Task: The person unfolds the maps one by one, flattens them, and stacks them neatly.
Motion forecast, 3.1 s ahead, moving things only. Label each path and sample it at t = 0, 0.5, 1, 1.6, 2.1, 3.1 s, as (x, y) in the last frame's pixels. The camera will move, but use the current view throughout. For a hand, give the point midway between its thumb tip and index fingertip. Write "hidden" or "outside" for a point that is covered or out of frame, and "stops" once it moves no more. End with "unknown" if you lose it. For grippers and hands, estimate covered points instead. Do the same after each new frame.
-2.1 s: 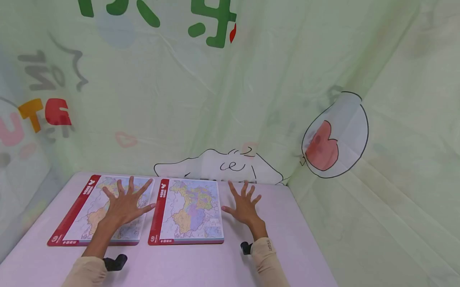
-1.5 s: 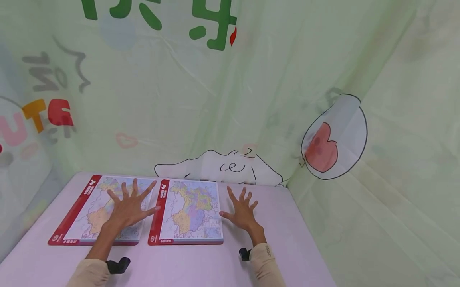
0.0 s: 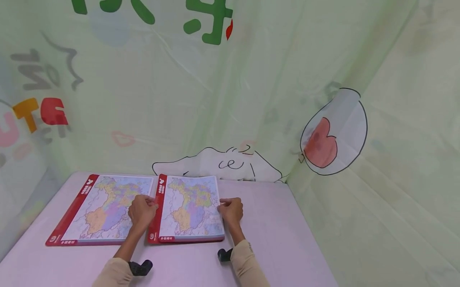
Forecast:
folding map with red border: (187, 208) (191, 204) (194, 204) (197, 204) (199, 207) (200, 208)
left hand: (166, 201) (163, 199) (153, 196) (135, 195) (130, 197) (120, 201)
right hand: (231, 203) (236, 200) (256, 201) (282, 207) (294, 207) (297, 201)

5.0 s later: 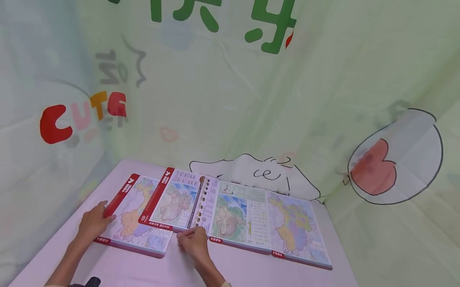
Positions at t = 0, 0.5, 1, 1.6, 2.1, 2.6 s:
folding map with red border: (134, 214) (129, 217) (120, 230) (102, 241) (91, 249) (133, 229)
left hand: (121, 210) (116, 213) (99, 223) (76, 232) unknown
right hand: (191, 232) (179, 238) (176, 237) (167, 244) (165, 251) (190, 235)

